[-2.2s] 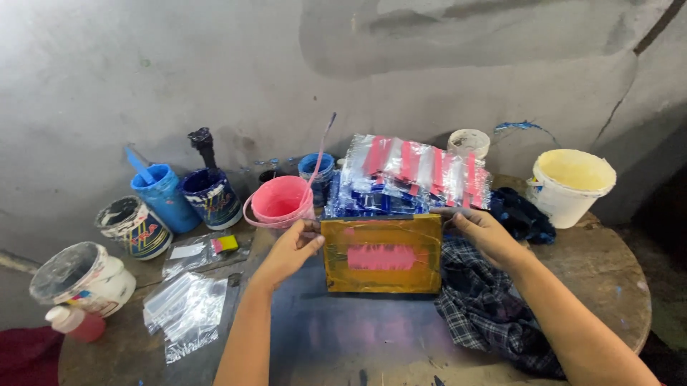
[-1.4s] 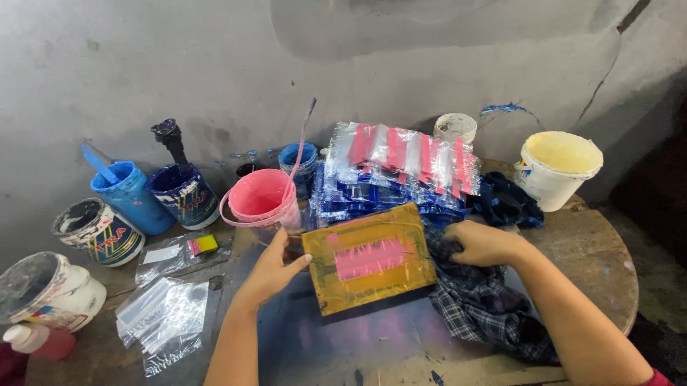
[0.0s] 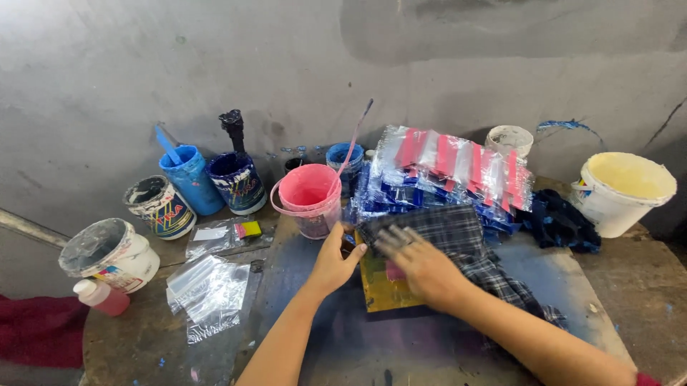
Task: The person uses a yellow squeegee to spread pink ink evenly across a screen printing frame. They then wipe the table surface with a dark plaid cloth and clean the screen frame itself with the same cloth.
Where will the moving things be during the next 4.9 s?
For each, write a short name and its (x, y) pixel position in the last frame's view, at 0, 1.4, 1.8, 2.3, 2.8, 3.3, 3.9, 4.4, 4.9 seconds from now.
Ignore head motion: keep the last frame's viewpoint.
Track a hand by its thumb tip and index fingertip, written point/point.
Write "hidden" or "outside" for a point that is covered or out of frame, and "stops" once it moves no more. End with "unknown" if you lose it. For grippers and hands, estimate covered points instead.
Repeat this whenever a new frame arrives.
yellow taped screen printing frame: (403, 263) (410, 267) (416, 264) (410, 262) (409, 260) stops
dark plaid cloth: (464, 252) (470, 245) (510, 306) (468, 255) (468, 262) (476, 260) (499, 304) (503, 308) (505, 315)
right hand: (406, 263)/(376, 244) (409, 262)/(376, 241) (473, 228)/(448, 222) (401, 287)/(375, 274) (404, 298)/(373, 279) (410, 280)/(396, 269) (455, 256)/(449, 248) (489, 245)/(469, 227) (466, 271)/(462, 265)

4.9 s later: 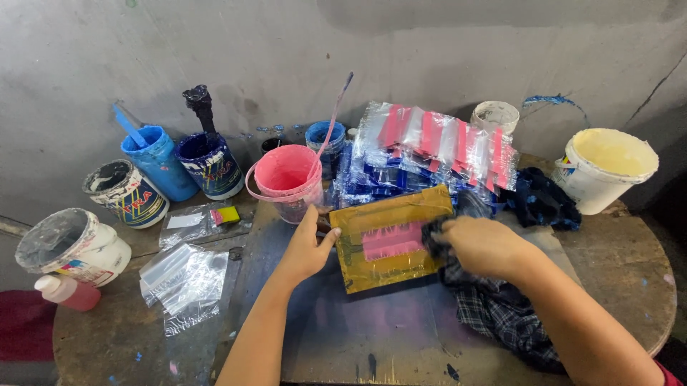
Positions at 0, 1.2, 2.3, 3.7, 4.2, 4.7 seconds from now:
dark plaid cloth: (491, 296) (481, 284) (479, 288) (482, 283) (468, 243) (471, 253)
right hand: (452, 252)/(448, 246) (441, 246)/(420, 218) (454, 224)/(442, 189) (444, 231)/(437, 208) (380, 253)/(366, 224) (460, 278)/(421, 271)

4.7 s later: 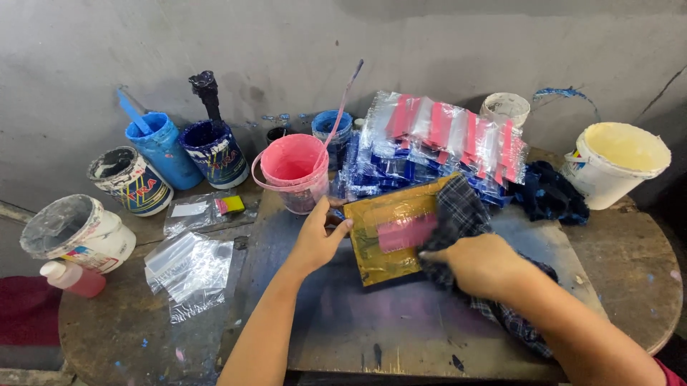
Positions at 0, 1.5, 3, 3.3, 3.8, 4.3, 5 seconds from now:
yellow taped screen printing frame: (408, 232) (391, 218) (393, 219) (396, 220) (410, 222) stops
dark plaid cloth: (478, 247) (495, 277) (488, 278) (485, 276) (484, 235) (477, 231) (470, 230)
left hand: (351, 220)/(346, 208) (338, 216)/(328, 199) (341, 218)/(322, 189) (347, 222)/(335, 194) (359, 227)/(350, 197) (361, 229)/(353, 199) (359, 233)/(355, 198)
right hand: (466, 271)/(426, 263) (479, 233)/(435, 215) (451, 212)/(430, 190) (445, 209)/(421, 176) (408, 232)/(380, 204) (400, 236)/(374, 211) (402, 234)/(369, 210)

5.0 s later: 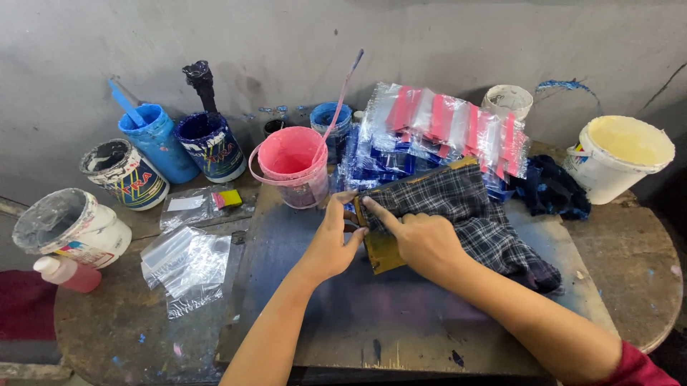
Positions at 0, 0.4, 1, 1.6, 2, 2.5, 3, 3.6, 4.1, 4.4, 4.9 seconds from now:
yellow taped screen printing frame: (415, 216) (416, 215) (418, 215) (416, 215) (415, 214) (415, 209) (411, 205) stops
left hand: (360, 227)/(355, 192) (361, 228)/(358, 193) (359, 235)/(359, 195) (365, 230)/(359, 192) (359, 230)/(357, 192) (347, 227)/(351, 185) (356, 219)/(349, 186) (355, 217)/(346, 184) (354, 216)/(344, 185) stops
right hand: (403, 229)/(369, 205) (402, 230)/(370, 205) (394, 238)/(359, 219) (400, 223)/(375, 189) (395, 234)/(374, 212) (411, 239)/(375, 224) (413, 254)/(372, 246) (424, 249)/(385, 243) (417, 256)/(380, 252) (410, 262)/(373, 260) (405, 269)/(365, 265)

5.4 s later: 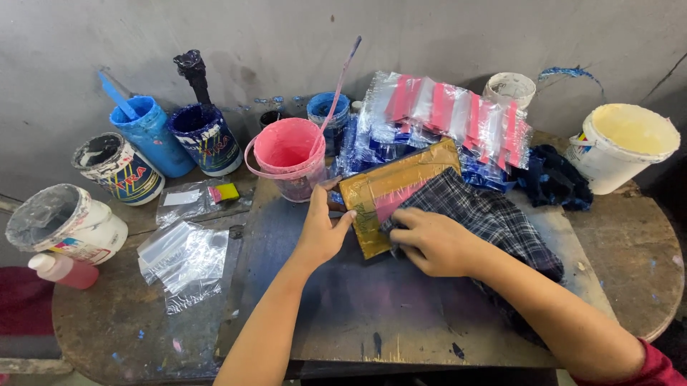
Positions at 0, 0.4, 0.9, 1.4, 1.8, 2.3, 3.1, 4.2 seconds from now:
dark plaid cloth: (483, 223) (467, 227) (468, 229) (478, 226) (488, 226) (493, 228) (497, 268) (496, 263)
right hand: (409, 245)/(387, 240) (377, 256)/(364, 247) (380, 270)/(369, 265) (390, 234)/(385, 231) (408, 226)/(400, 221) (409, 232)/(397, 222) (452, 212)/(448, 207) (475, 166)/(466, 159)

